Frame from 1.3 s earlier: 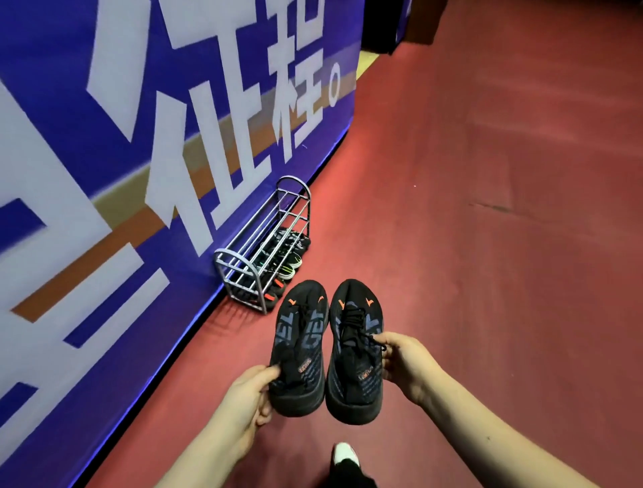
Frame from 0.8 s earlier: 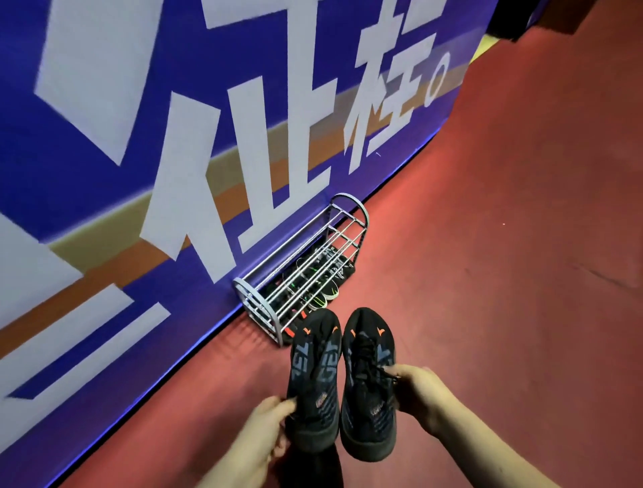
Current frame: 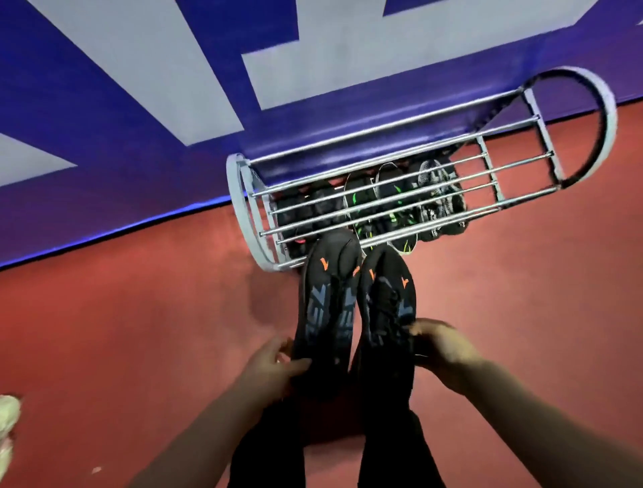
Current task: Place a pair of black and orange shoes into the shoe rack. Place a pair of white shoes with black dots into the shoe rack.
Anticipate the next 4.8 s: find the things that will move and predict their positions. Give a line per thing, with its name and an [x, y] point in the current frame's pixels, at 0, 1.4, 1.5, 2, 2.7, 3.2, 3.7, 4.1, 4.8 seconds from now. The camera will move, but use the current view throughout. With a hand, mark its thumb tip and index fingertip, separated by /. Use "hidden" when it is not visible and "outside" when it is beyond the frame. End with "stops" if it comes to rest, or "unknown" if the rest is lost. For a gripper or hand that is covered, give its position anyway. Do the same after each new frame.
black and orange sneaker: [328, 307] [332, 271] [325, 255] [304, 241] [295, 227] [293, 227] [293, 228] stops
black and orange sneaker: [386, 322] [374, 251] [364, 238] [342, 223] [332, 212] [331, 217] stops
left hand: [307, 363]/[301, 359] [325, 309]/[325, 303] [320, 293]/[320, 286] [308, 294]/[303, 294] [300, 275]/[302, 272] [297, 276]/[300, 273] [297, 276]/[300, 271] [298, 279]/[301, 280] [246, 331]/[242, 336]
right hand: [405, 335]/[395, 331] [384, 265]/[379, 256] [373, 253]/[369, 246] [355, 262]/[363, 263] [351, 258]/[348, 260] [348, 260]/[345, 261] [348, 258]/[345, 259] [344, 274]/[344, 263] [303, 344]/[307, 351]

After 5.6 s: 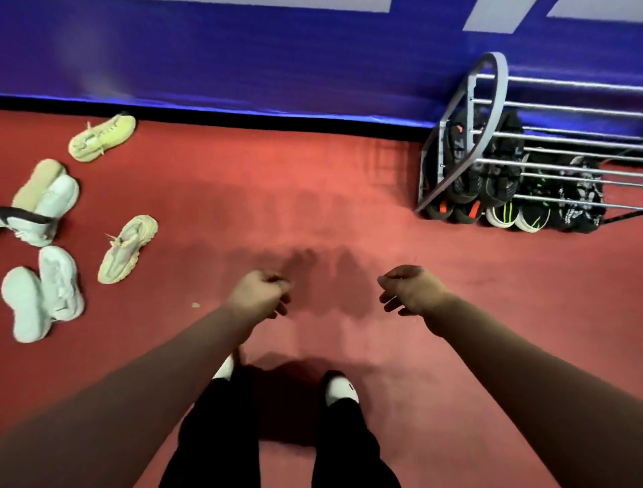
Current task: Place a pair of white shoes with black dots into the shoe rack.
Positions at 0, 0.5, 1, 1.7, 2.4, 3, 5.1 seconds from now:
white sneaker with black dots: [24, 220] [24, 220] [24, 220] [24, 220] [24, 220] [24, 220] [84, 215]
left hand: [291, 283]/[294, 288] [120, 322]/[128, 325] outside outside outside outside [30, 239]/[23, 232]
right hand: [380, 280]/[380, 286] [209, 293]/[214, 301] outside outside [22, 239]/[17, 243] [4, 201]/[16, 203] [69, 236]/[74, 239]

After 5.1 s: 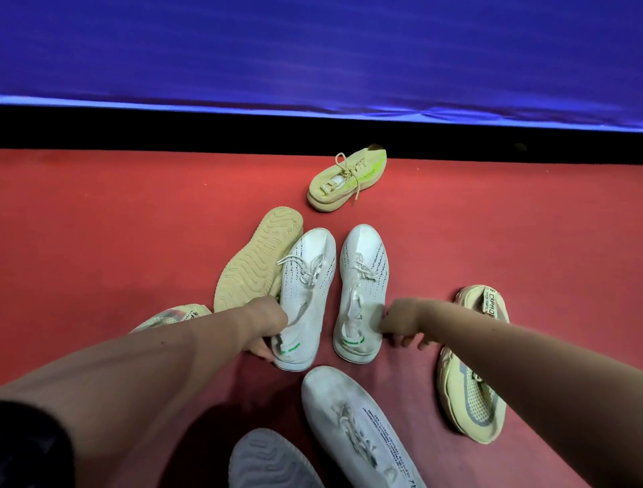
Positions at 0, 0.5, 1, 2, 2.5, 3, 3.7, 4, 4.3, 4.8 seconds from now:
white sneaker with black dots: [304, 298] [315, 292] [322, 289] [457, 265] hidden hidden hidden hidden hidden hidden
white sneaker with black dots: [362, 293] [365, 289] [371, 278] outside hidden hidden hidden hidden hidden hidden
left hand: [308, 346]/[288, 334] [303, 306]/[297, 309] [318, 301]/[309, 298] [530, 386]/[382, 302] unknown
right hand: [385, 333]/[388, 339] [378, 313]/[377, 313] [377, 295]/[385, 291] outside unknown

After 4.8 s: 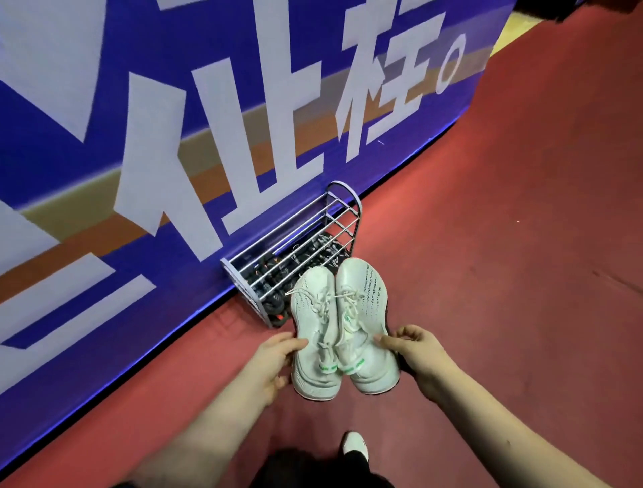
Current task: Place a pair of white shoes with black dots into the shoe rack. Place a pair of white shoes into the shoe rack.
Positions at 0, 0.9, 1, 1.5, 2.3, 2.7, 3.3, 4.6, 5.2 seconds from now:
white sneaker with black dots: [314, 333] [327, 280] [324, 281] [302, 264] [290, 261] stops
white sneaker with black dots: [364, 326] [348, 271] [344, 271] [317, 255] [307, 250] stops
left hand: [308, 344]/[300, 332] [326, 288]/[320, 291] [325, 289]/[321, 292] [305, 273]/[304, 272] [303, 277]/[304, 281] [308, 278]/[310, 282] [306, 305]/[307, 309] outside outside
right hand: [372, 341]/[396, 340] [355, 275]/[358, 276] [351, 274]/[354, 274] [327, 258]/[325, 259] [324, 262]/[320, 257] [326, 267]/[325, 266] [333, 290]/[334, 289] outside outside

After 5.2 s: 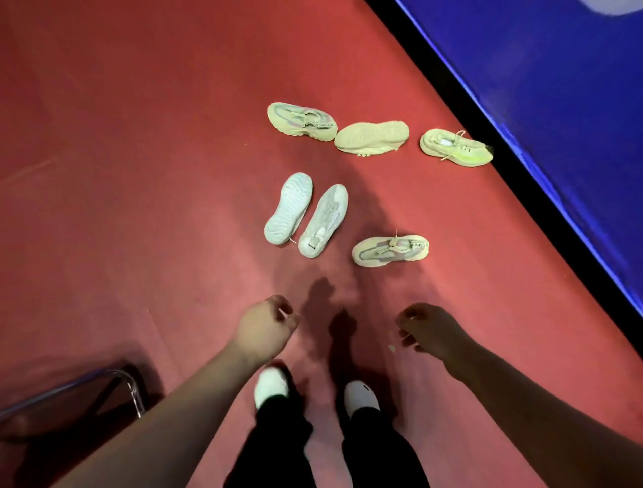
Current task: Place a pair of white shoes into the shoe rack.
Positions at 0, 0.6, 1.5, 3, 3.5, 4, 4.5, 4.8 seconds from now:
left hand: [296, 309]/[291, 310] [252, 222]/[248, 221] [280, 231]/[272, 221] unknown
right hand: [399, 321]/[398, 326] [326, 226]/[325, 229] [298, 235]/[321, 241] unknown

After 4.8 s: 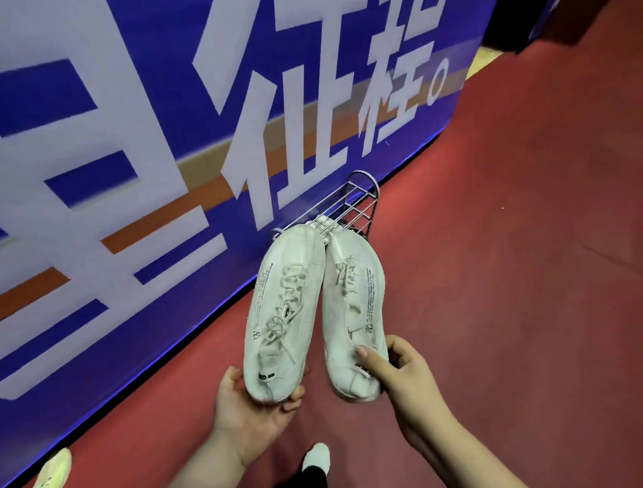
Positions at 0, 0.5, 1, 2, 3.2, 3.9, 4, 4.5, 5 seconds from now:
white sneaker with printed text: [284, 313] [361, 218] [375, 173] [373, 194] [353, 208] [348, 211] stops
white sneaker with printed text: [354, 315] [407, 217] [405, 173] [390, 193] [362, 204] stops
left hand: [252, 361]/[296, 355] [338, 242]/[363, 251] [363, 193]/[379, 199] [376, 215]/[378, 220] [355, 225]/[358, 223] [362, 233]/[361, 231] [361, 233]/[361, 230] [360, 232]/[359, 230] [365, 231]/[366, 233]
right hand: [355, 355]/[360, 351] [407, 237]/[419, 244] [406, 184]/[412, 192] [404, 202]/[399, 210] [372, 216]/[368, 216] [372, 223]/[372, 226] [372, 223]/[371, 226] [373, 223]/[372, 218] [374, 222]/[374, 224]

